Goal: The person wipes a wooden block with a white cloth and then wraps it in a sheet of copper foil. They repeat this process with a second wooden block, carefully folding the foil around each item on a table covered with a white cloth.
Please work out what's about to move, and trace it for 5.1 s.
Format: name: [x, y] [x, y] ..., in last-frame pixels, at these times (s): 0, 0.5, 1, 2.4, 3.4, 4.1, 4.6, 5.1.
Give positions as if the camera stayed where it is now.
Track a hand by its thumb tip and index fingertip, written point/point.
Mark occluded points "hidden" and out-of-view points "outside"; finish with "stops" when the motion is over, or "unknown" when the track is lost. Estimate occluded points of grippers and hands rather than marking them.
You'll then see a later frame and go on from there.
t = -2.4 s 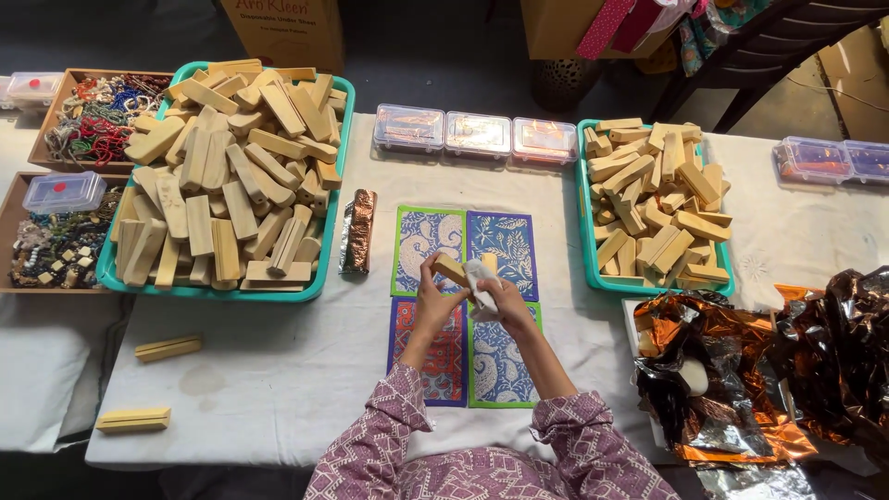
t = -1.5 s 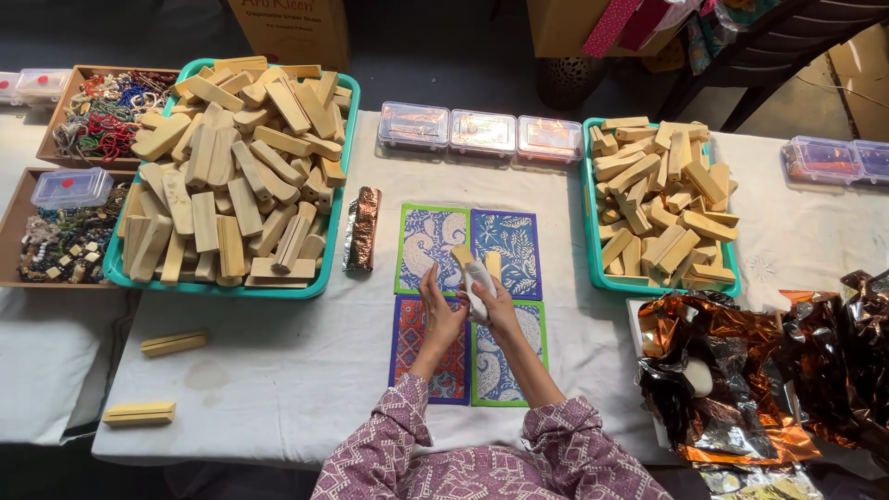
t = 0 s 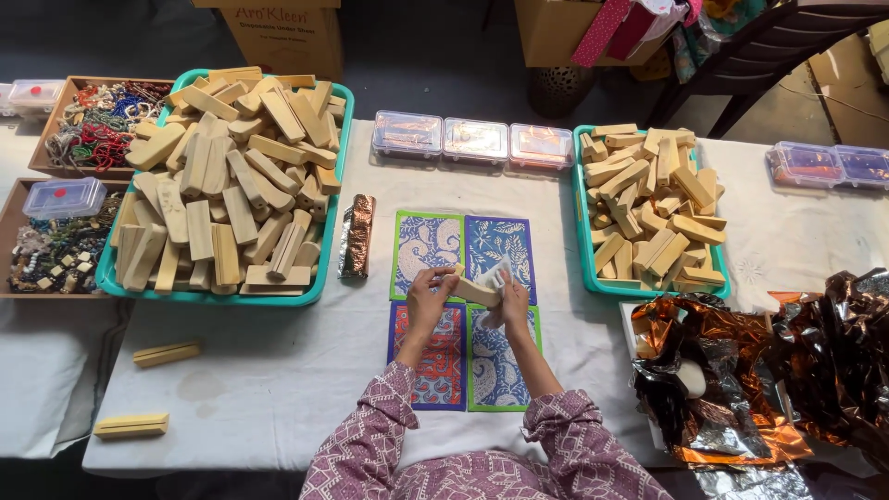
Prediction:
white wiping cloth: [493, 287] [493, 269] [486, 294] [496, 283] [490, 289] [489, 287] [483, 296] [511, 300]
pale wooden block: [474, 292] [480, 277] [469, 290] [470, 285] [473, 296] [484, 287] [475, 326] [498, 331]
left hand: [455, 276]/[451, 270] [485, 308]/[459, 277] [464, 280]/[439, 254] [464, 287]/[454, 278] [460, 292]/[454, 276] [484, 320]/[465, 284] [477, 331]/[484, 284] [493, 344]/[484, 325]
right hand: [503, 271]/[491, 279] [494, 269]/[488, 260] [490, 283]/[477, 286] [507, 271]/[493, 273] [496, 282]/[482, 290] [491, 284]/[478, 287] [482, 305]/[475, 312] [517, 300]/[519, 301]

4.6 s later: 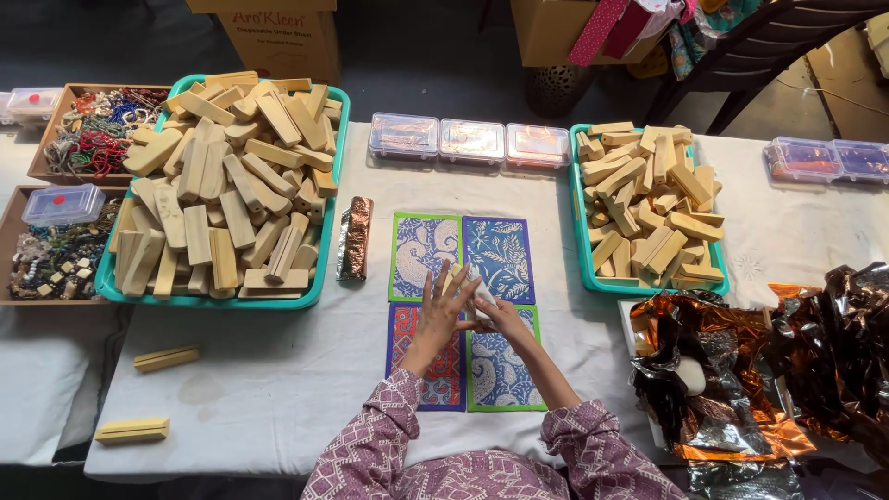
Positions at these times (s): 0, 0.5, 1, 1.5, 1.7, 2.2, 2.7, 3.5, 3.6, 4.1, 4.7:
white wiping cloth: [479, 290] [508, 294] [627, 239] [616, 255] stops
pale wooden block: [449, 279] [449, 279] [449, 279] [449, 279] [449, 279] [433, 280] [466, 277] [462, 287] [460, 284] [466, 276] [468, 275]
pale wooden block: [472, 321] [495, 325] [463, 298] [456, 284] [482, 293] [483, 297] [481, 288] [478, 284] [476, 280] [468, 286] [469, 285]
left hand: [474, 325]/[480, 279] [491, 338]/[481, 319] [461, 305]/[451, 303] [456, 298]/[445, 292] [477, 309]/[468, 295] [436, 292]/[424, 283] [468, 299]/[463, 276] [475, 306]/[458, 285] [471, 303]/[453, 279] [451, 291]/[456, 262] [447, 290]/[450, 272]
right hand: [479, 299]/[473, 307] [514, 294]/[516, 295] [613, 244]/[634, 248] [516, 274]/[542, 253] [478, 288]/[489, 276] [482, 286]/[480, 287] [483, 270]/[473, 271] [483, 268]/[474, 267] [482, 268]/[475, 261] [485, 290]/[480, 265] [489, 290]/[484, 268]

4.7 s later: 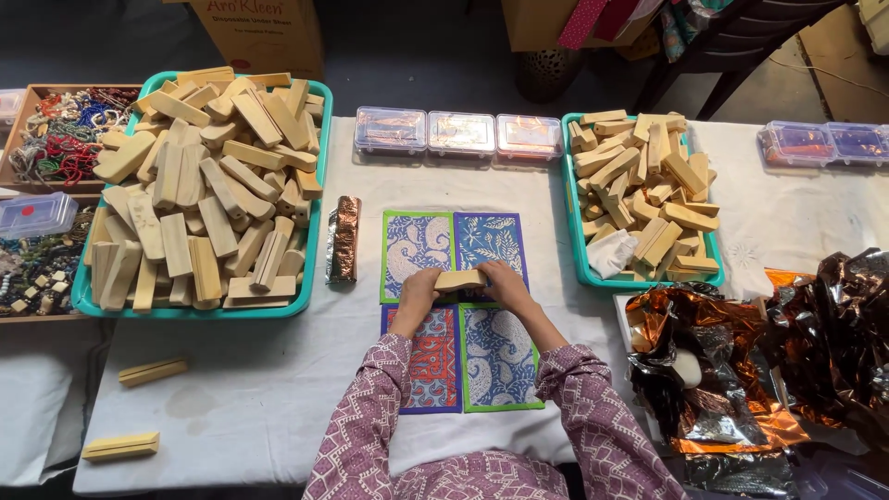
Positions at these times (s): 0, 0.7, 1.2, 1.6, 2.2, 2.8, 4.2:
left hand: [438, 293]/[442, 275] [438, 294]/[442, 266] [408, 321]/[391, 298] [430, 306]/[420, 286] [431, 309]/[421, 290] stops
right hand: [481, 292]/[476, 269] [480, 293]/[479, 268] [748, 297]/[767, 295] [689, 322]/[746, 321] [700, 336]/[749, 323] [699, 325]/[724, 311] [706, 307]/[709, 318]

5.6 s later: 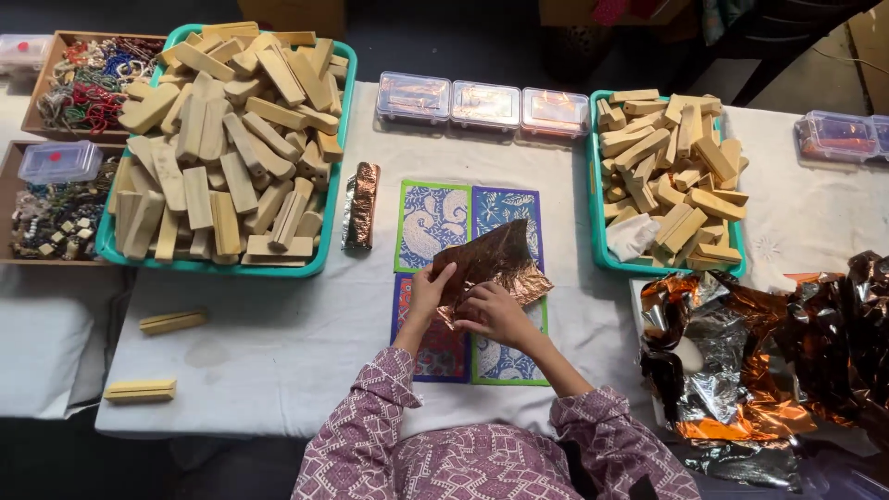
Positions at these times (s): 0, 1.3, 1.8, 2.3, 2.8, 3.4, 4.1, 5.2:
pale wooden block: hidden [540, 229] [478, 277] stops
pale wooden block: hidden [533, 237] [475, 288] [476, 285] [479, 284] [481, 283] [480, 283] hidden
copper foil sheet with silver back: [490, 271] [478, 237] [477, 240] stops
left hand: [455, 265]/[456, 262] [478, 277]/[479, 256] [460, 295]/[448, 256] [460, 293]/[466, 263] [461, 294]/[464, 264] [465, 306]/[461, 294] [466, 297]/[462, 291] [462, 281]/[464, 268]
right hand: [460, 323]/[466, 308] [534, 250]/[553, 223] [486, 294]/[484, 270] [488, 297]/[485, 264] [488, 297]/[489, 265] [488, 304]/[488, 260] [481, 308]/[486, 261] [492, 282]/[486, 271]

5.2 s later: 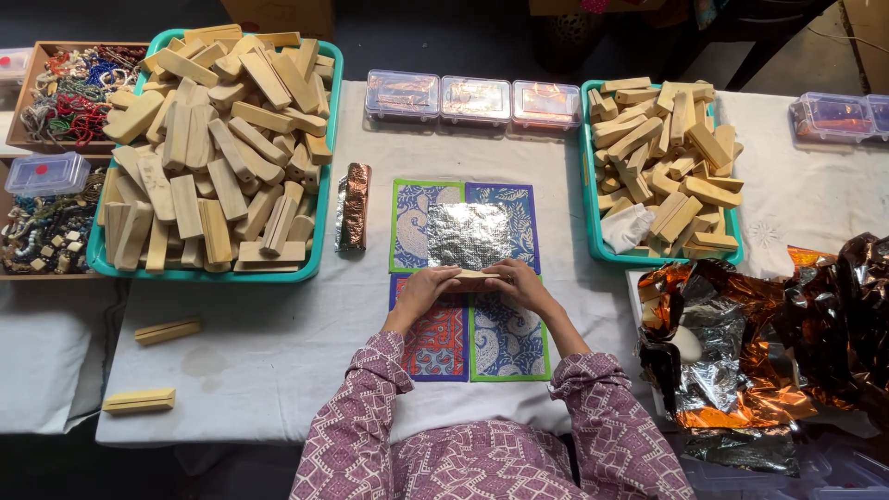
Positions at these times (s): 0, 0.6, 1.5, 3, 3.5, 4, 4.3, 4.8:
left hand: [457, 281]/[460, 268] [457, 271]/[457, 269] [456, 265]/[451, 254] [460, 277]/[470, 252] [464, 280]/[465, 254] [440, 283]/[436, 255] [437, 249]/[419, 229] [444, 245]/[442, 240]
right hand: [488, 281]/[482, 271] [486, 268]/[484, 268] [482, 270]/[482, 273] [478, 285]/[474, 254] [480, 285]/[474, 253] [482, 282]/[477, 253] stops

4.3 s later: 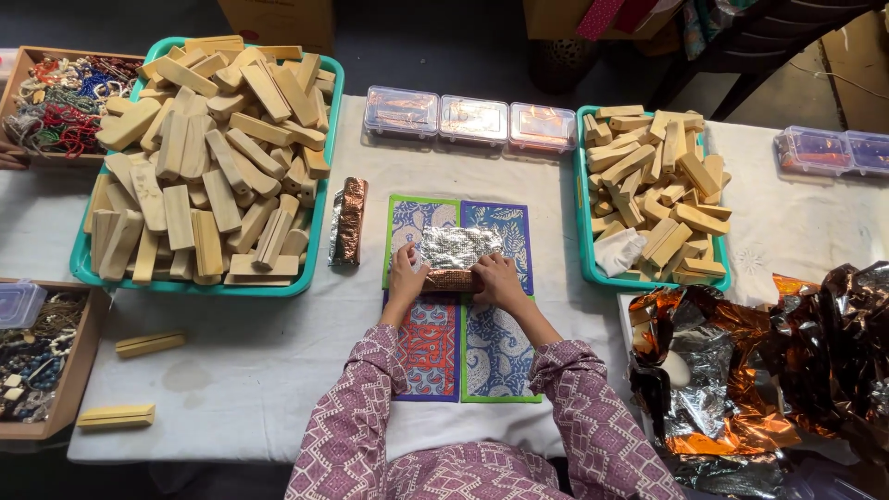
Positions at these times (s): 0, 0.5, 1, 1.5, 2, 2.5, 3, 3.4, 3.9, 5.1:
copper foil sheet with silver back: [458, 258] [459, 269] [460, 272] [466, 272] [463, 273] [468, 276] [467, 279] [466, 277] [470, 273] [478, 274]
left hand: [431, 263]/[413, 242] [438, 259]/[436, 254] [449, 276]/[442, 241] [450, 272]/[448, 248] [447, 270]/[446, 262] [449, 280]/[455, 266] [445, 279]/[455, 273] [447, 270]/[453, 267] [454, 265]/[456, 260] [455, 275]/[462, 270]
right hand: [476, 298]/[472, 270] [476, 298]/[477, 269] [474, 299]/[474, 264] [490, 271]/[528, 228] [486, 276]/[483, 266] [484, 278]/[480, 267] [484, 296]/[479, 269] [489, 281]/[480, 269] [483, 271]/[482, 262] [514, 262]/[524, 243]

